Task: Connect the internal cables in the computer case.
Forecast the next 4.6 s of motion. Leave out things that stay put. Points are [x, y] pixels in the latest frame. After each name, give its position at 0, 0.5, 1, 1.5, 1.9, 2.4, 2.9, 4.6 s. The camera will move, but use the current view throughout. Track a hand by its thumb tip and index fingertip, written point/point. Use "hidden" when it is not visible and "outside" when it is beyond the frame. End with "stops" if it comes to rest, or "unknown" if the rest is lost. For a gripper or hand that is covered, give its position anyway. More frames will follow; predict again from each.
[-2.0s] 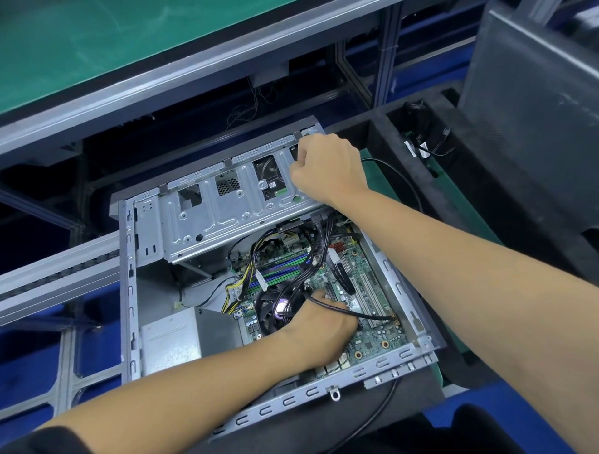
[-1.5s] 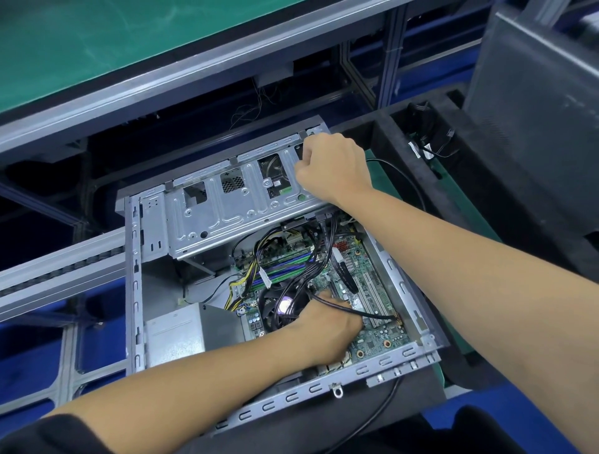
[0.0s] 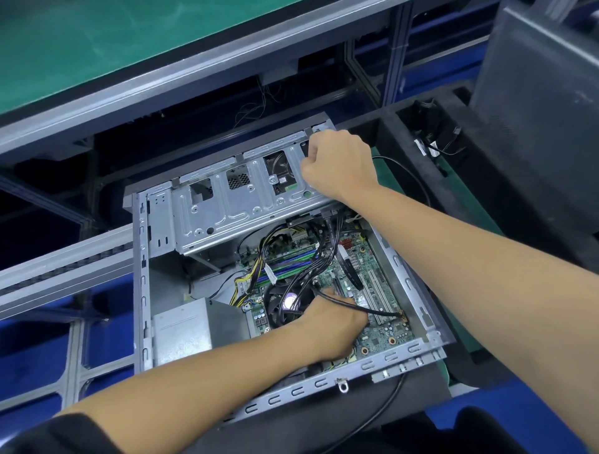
black internal cable: [358, 308] [357, 308] [356, 304] [357, 304] [360, 294] [360, 297] [357, 303] [358, 308]
left hand: [337, 325]/[344, 326] [338, 329]/[341, 328] [338, 326]/[342, 319] [337, 336]/[332, 328] [357, 319]/[335, 329] [349, 323]/[357, 314] [329, 321]/[332, 321] [349, 323]/[345, 320]

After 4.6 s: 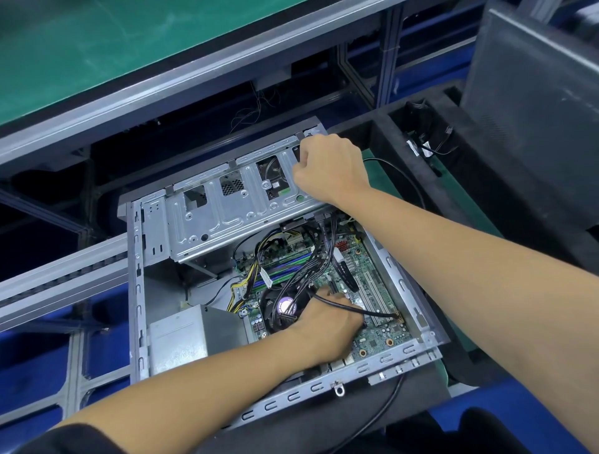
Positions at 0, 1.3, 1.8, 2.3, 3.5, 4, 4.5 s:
black internal cable: [355, 310] hidden hidden [353, 309] hidden hidden [364, 287]

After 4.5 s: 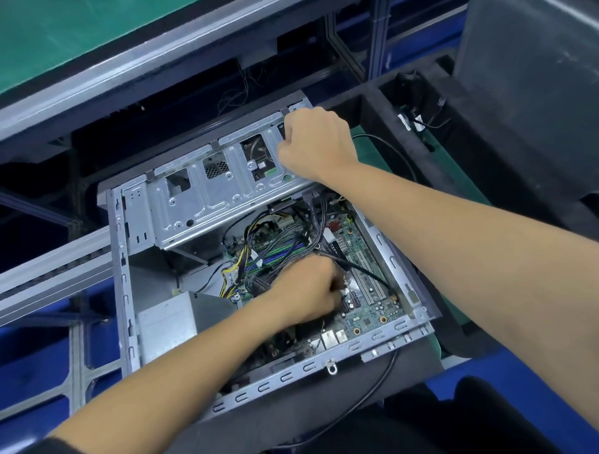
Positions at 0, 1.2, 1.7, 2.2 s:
black internal cable: [356, 267] [345, 288] stops
left hand: [338, 290]/[338, 291] [331, 306]/[333, 309] [336, 312]/[339, 303] [325, 305]/[326, 308]

